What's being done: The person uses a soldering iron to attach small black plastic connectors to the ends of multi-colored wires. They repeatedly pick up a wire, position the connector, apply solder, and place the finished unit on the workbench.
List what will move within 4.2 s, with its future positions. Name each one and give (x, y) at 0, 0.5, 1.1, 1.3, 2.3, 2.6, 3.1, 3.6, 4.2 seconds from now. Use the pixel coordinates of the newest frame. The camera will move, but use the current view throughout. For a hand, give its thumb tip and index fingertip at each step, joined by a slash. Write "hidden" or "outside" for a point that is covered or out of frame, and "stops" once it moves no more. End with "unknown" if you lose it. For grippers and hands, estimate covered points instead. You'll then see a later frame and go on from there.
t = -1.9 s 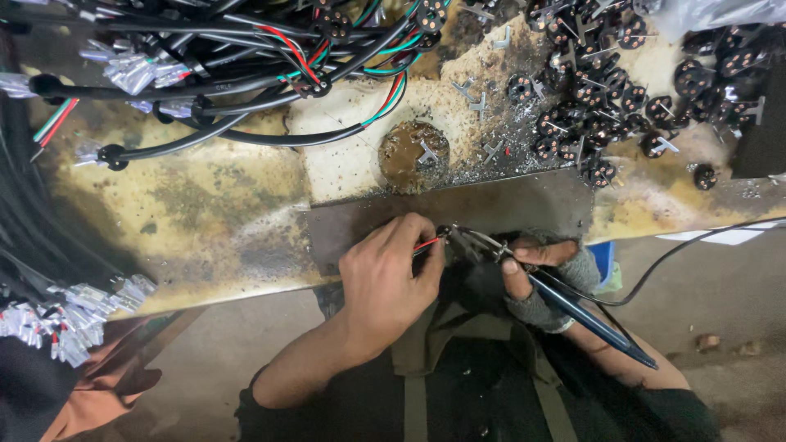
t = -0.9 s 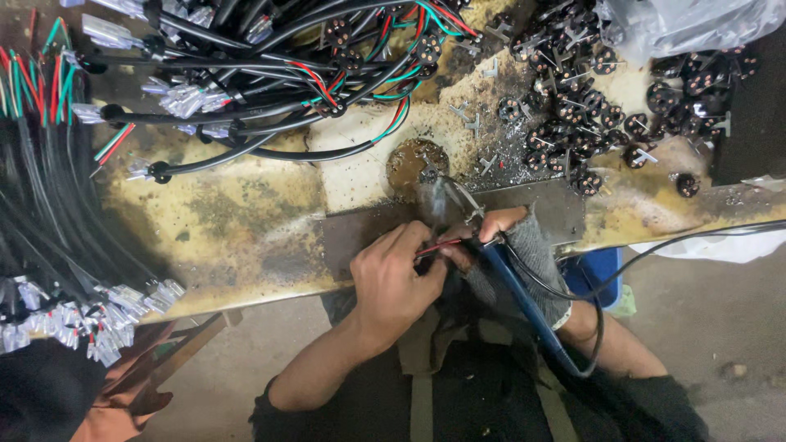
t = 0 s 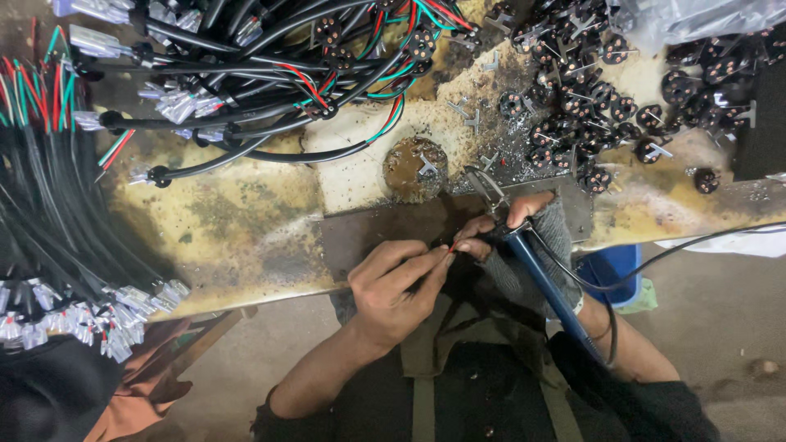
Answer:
blue-handled soldering iron: (531, 260) (525, 264) (505, 281) (496, 286) (516, 328) (517, 322) (538, 319) (536, 315) (547, 317)
black cable with red and green wires: (436, 258) (397, 225) (416, 266) (425, 266) (418, 268) (419, 264) (422, 264) stops
small round black connector: hidden (428, 224) (441, 250) (438, 246) (435, 251) (435, 248) stops
left hand: (447, 255)/(442, 249) (413, 204)/(403, 219) (429, 250)/(425, 257) (442, 262)/(443, 257) (434, 257)/(423, 262) (434, 257)/(421, 264) (435, 254)/(422, 260) stops
right hand: (460, 240)/(487, 227) (459, 248)/(487, 232) (463, 275)/(482, 247) (465, 273)/(472, 250) (483, 291)/(486, 288) (481, 287)/(491, 288) (499, 270)/(501, 277) (486, 291)/(492, 294) (502, 284)/(507, 292)

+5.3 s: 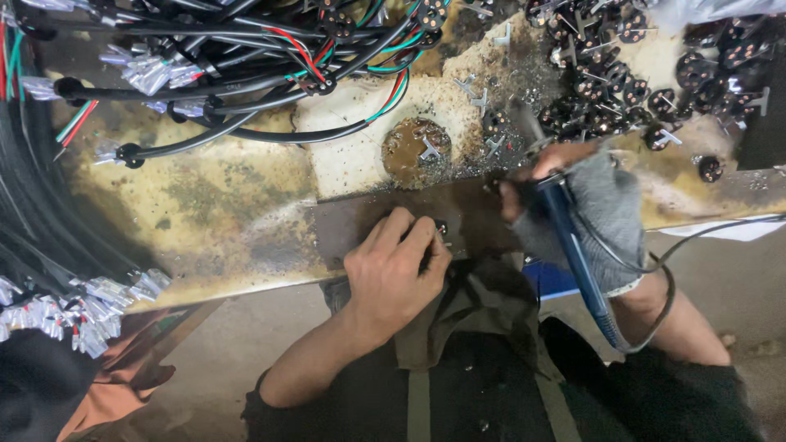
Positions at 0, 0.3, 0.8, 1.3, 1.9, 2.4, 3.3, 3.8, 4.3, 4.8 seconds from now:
blue-handled soldering iron: (565, 233) (548, 238) (518, 281) (523, 283) (506, 283) (553, 274) (521, 259) (529, 255) (554, 248) (538, 251)
black cable with red and green wires: (427, 252) (429, 252) (427, 256) hidden hidden hidden (157, 94) (123, 6) stops
black cable with red and green wires: hidden hidden hidden hidden hidden hidden hidden (9, 224) (461, 250) (443, 243)
small round black connector: (495, 182) (499, 199) (507, 201) (458, 235) (462, 228) (467, 220) stops
left hand: (436, 237)/(428, 239) (437, 237)/(429, 236) (439, 239)/(430, 235) (450, 254)/(440, 241) (450, 252)/(444, 229) (451, 246)/(442, 242) (298, 199)/(274, 148) (94, 225)/(15, 213) (443, 295)/(434, 271) (445, 245)/(445, 244)
right hand: (508, 185)/(546, 158) (510, 217)/(529, 180) (495, 246)/(493, 210) (501, 257)/(497, 253) (496, 266)/(480, 249) (485, 234)/(531, 221) (460, 236)/(505, 217) (489, 236)/(511, 203) (485, 233)/(529, 207) (468, 233)/(508, 209)

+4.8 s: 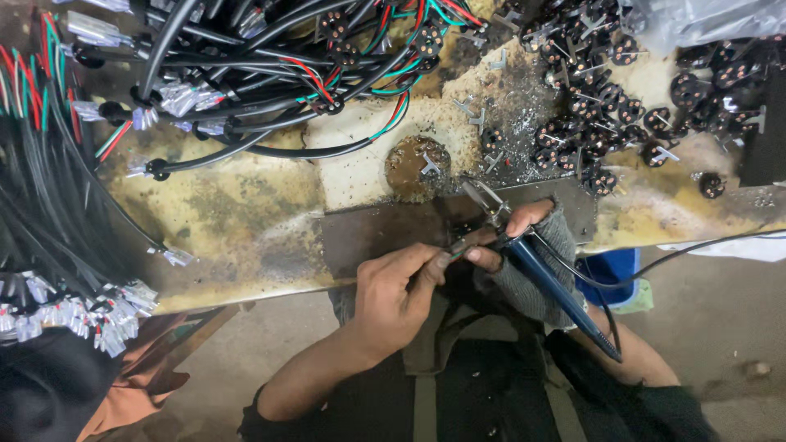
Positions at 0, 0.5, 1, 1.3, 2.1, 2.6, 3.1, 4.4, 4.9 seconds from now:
blue-handled soldering iron: (538, 268) (534, 263) (534, 270) (537, 269) (501, 287) (547, 316) (535, 326) (556, 320) (561, 315)
black cable with red and green wires: (445, 258) (441, 259) (431, 264) (425, 264) (414, 249) (430, 259) stops
left hand: (445, 259)/(445, 259) (439, 260)/(439, 248) (428, 274)/(440, 252) (439, 257)/(436, 250) (440, 243)/(428, 239) (451, 252)/(442, 246) stops
right hand: (470, 249)/(509, 226) (461, 257)/(490, 234) (457, 252)/(465, 247) (466, 261)/(478, 254) (465, 282)/(477, 248) (505, 284)/(517, 286) (512, 281)/(522, 287) (521, 282)/(532, 280) (527, 276)/(536, 288)

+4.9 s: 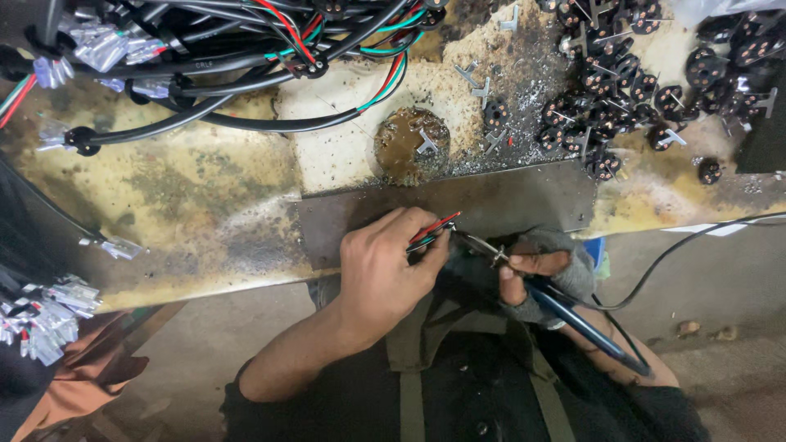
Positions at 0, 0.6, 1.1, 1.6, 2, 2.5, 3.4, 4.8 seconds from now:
blue-handled soldering iron: (547, 297) (497, 270) (493, 278) (519, 260) (527, 254) (508, 266) (523, 260) (494, 280)
black cable with red and green wires: (420, 241) (424, 243) (425, 247) (424, 238) (434, 232) (428, 235) (374, 214) (407, 242)
small round black connector: (447, 230) (447, 230) hidden hidden hidden hidden (418, 218) hidden
left hand: (443, 235)/(433, 229) (445, 231)/(435, 230) (448, 237)/(435, 235) (441, 239)/(430, 228) (440, 229)/(436, 217) (438, 234)/(435, 221) (392, 190)/(380, 206) (425, 239)/(418, 231)
right hand: (513, 258)/(522, 269) (475, 271)/(500, 252) (468, 290)/(486, 278) (468, 238)/(501, 221) (455, 222)/(453, 217) (459, 238)/(471, 227) (451, 239)/(459, 238) (457, 266)/(473, 245)

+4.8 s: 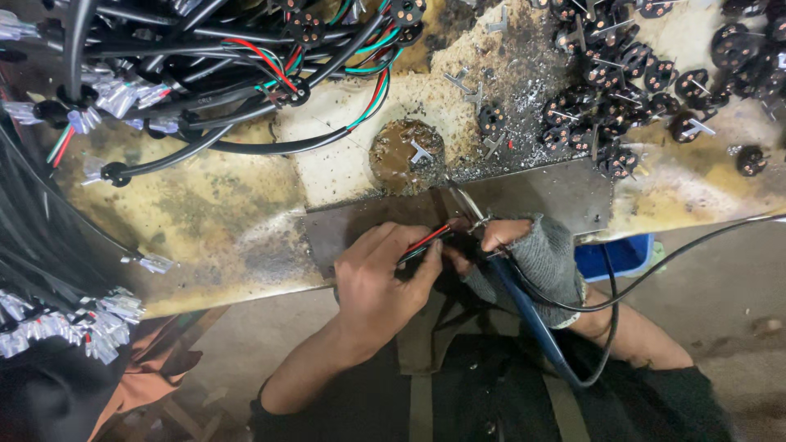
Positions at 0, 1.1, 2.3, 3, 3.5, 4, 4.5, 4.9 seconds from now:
blue-handled soldering iron: (510, 282) (581, 303) (507, 282) (515, 290) (529, 262) (515, 270) (498, 294) (502, 285)
black cable with red and green wires: (415, 248) (428, 248) (423, 243) (415, 246) (442, 248) (383, 231) (405, 245) (415, 264)
small round black connector: hidden (457, 236) hidden hidden hidden (416, 222) (428, 231) (429, 236)
left hand: (433, 243)/(425, 237) (450, 241)/(436, 233) (445, 235)/(431, 230) (434, 237)/(429, 231) (443, 250)/(439, 240) (402, 210)/(397, 221) (416, 232)/(409, 236) (443, 273)/(448, 269)
right hand: (472, 269)/(485, 247) (536, 269)/(547, 267) (485, 281)/(476, 263) (483, 279)/(476, 263) (452, 248)/(468, 234) (451, 249)/(465, 231) (462, 274)/(471, 254) (463, 275)/(476, 242)

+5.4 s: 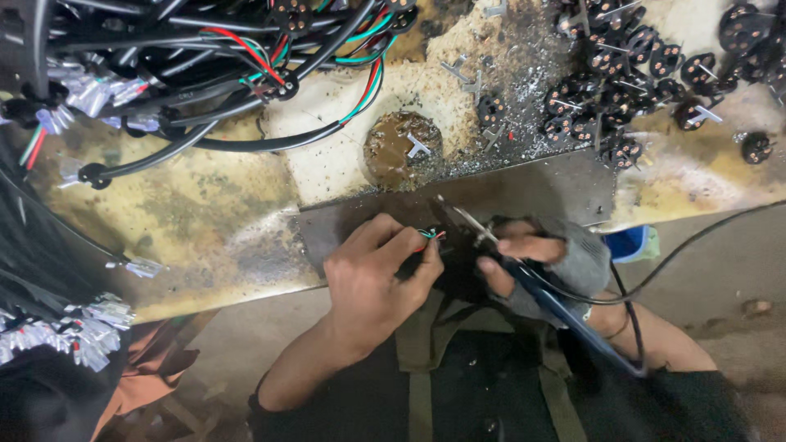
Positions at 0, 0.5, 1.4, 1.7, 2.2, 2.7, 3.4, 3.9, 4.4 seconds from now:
blue-handled soldering iron: (538, 289) (544, 310) (552, 309) (569, 305) (563, 304) (588, 200) (571, 236) (554, 241) (525, 273)
small round black connector: hidden hidden hidden hidden hidden hidden hidden (563, 151) (535, 178)
right hand: (484, 258)/(504, 240) (513, 271)/(516, 277) (515, 283)/(521, 287) (512, 268)/(522, 280) (519, 270)/(530, 283) (580, 178)/(556, 152) (551, 204)/(542, 177) (543, 202)/(536, 175) (524, 254)/(500, 221)

